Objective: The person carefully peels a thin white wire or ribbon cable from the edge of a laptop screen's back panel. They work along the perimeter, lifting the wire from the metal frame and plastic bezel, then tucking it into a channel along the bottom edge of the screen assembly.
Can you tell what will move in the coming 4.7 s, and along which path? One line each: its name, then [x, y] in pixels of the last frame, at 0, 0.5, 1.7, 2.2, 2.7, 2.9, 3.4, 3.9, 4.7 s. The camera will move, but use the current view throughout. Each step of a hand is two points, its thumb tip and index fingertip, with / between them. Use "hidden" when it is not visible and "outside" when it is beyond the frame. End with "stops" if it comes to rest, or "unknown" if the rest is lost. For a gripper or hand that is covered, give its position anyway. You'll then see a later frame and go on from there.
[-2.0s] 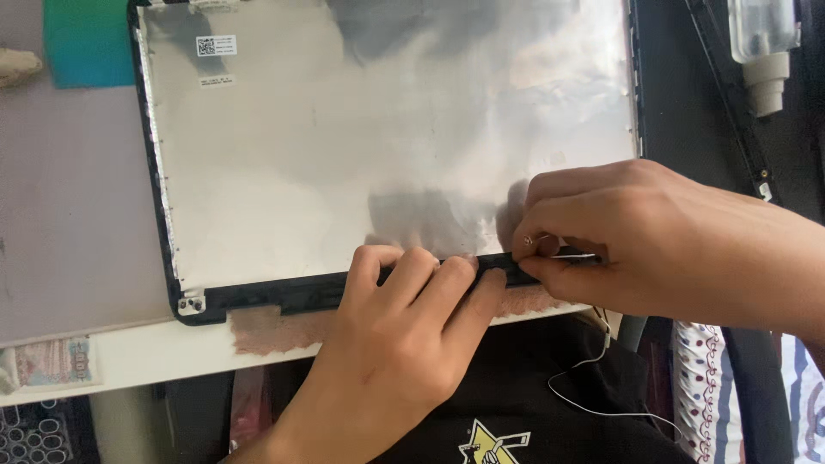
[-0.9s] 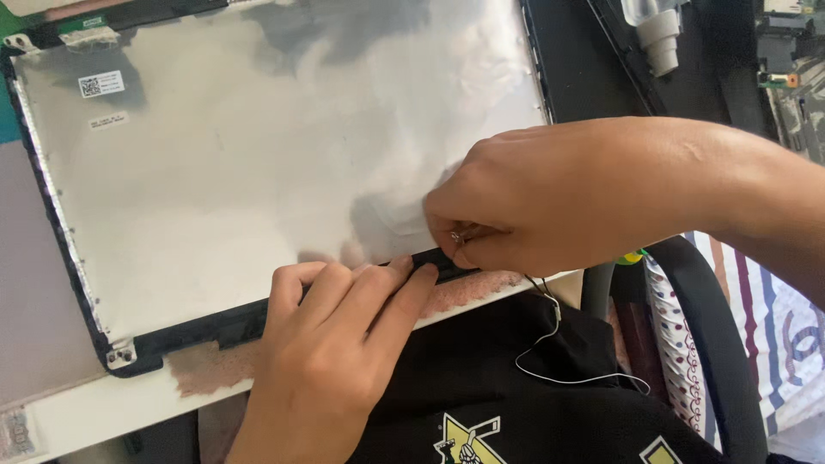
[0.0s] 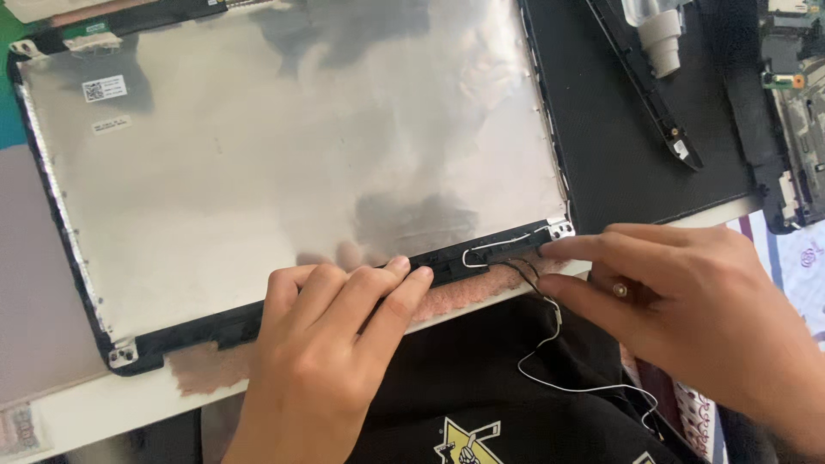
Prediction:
small silver precision screwdriver: [619, 290] [573, 297] [559, 290] [601, 278] [546, 293] [520, 304] [508, 319] [530, 266] [517, 246]
thin white and black antenna wires: [534, 284] [521, 273] [506, 269] [527, 288] [481, 268] [464, 262] [461, 255] [526, 316] [525, 353]
left hand: [394, 291]/[420, 270] [410, 292]/[397, 277] [408, 290]/[406, 279] [399, 287]/[405, 281] [381, 298]/[403, 270] [379, 305]/[402, 267] [387, 296]/[409, 257] [403, 284]/[417, 267] [421, 287]/[433, 265]
right hand: [551, 291]/[547, 261] [518, 270]/[535, 269] [500, 263]/[524, 283] [534, 265]/[551, 254] [518, 299]/[500, 275] [494, 307]/[476, 282] [502, 294]/[463, 291] [493, 256]/[466, 260] [493, 242]/[472, 252]

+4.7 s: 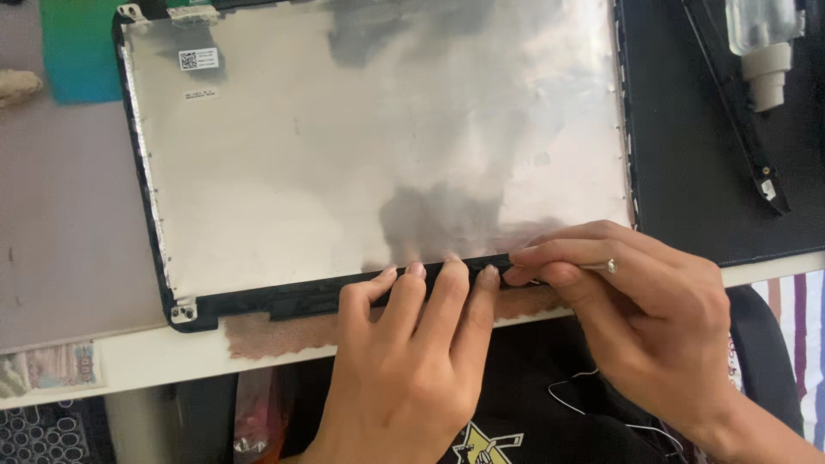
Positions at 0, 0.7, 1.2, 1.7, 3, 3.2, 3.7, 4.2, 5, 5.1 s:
small silver precision screwdriver: [580, 267] [591, 304] [589, 314] [587, 333] [681, 386] [739, 393] [600, 335] [608, 310] [616, 318] [615, 318]
thin white and black antenna wires: [574, 378] [559, 375] [554, 375] [551, 380] [583, 300] [593, 310] [574, 287] [565, 283] stops
left hand: [473, 293]/[487, 273] [459, 299]/[476, 274] [452, 288]/[447, 270] [453, 292]/[443, 270] [504, 299]/[517, 270] [502, 291]/[517, 277] [510, 291]/[530, 276] stops
right hand: [556, 258]/[530, 265] [553, 293]/[546, 283] [545, 295]/[533, 288] [536, 303]/[521, 300] [621, 356]/[608, 329] [696, 357]/[650, 340] [578, 306]/[580, 292] [576, 284]/[588, 290] [588, 282]/[587, 274] [589, 283]/[585, 273]

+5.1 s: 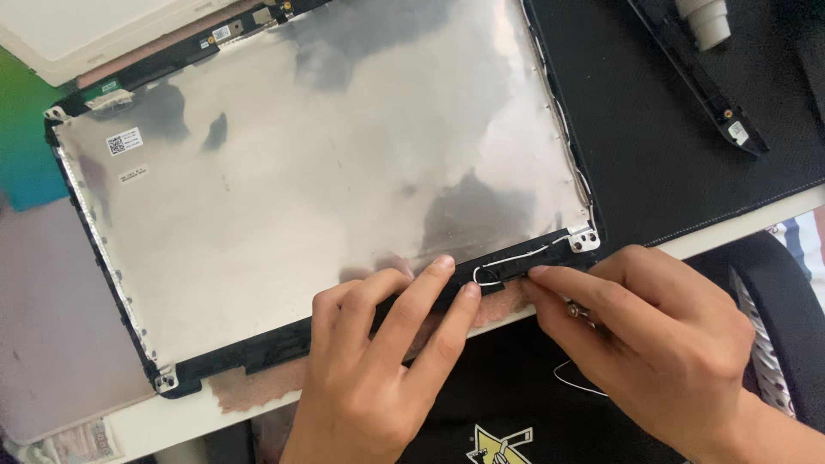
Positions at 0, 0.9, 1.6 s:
small silver precision screwdriver: [577, 312] hidden [653, 118]
left hand: [449, 310]/[472, 290] [448, 362]/[460, 304] [184, 343]/[186, 340]
right hand: [546, 278]/[538, 269] [560, 291]/[553, 259] [599, 99]/[586, 67]

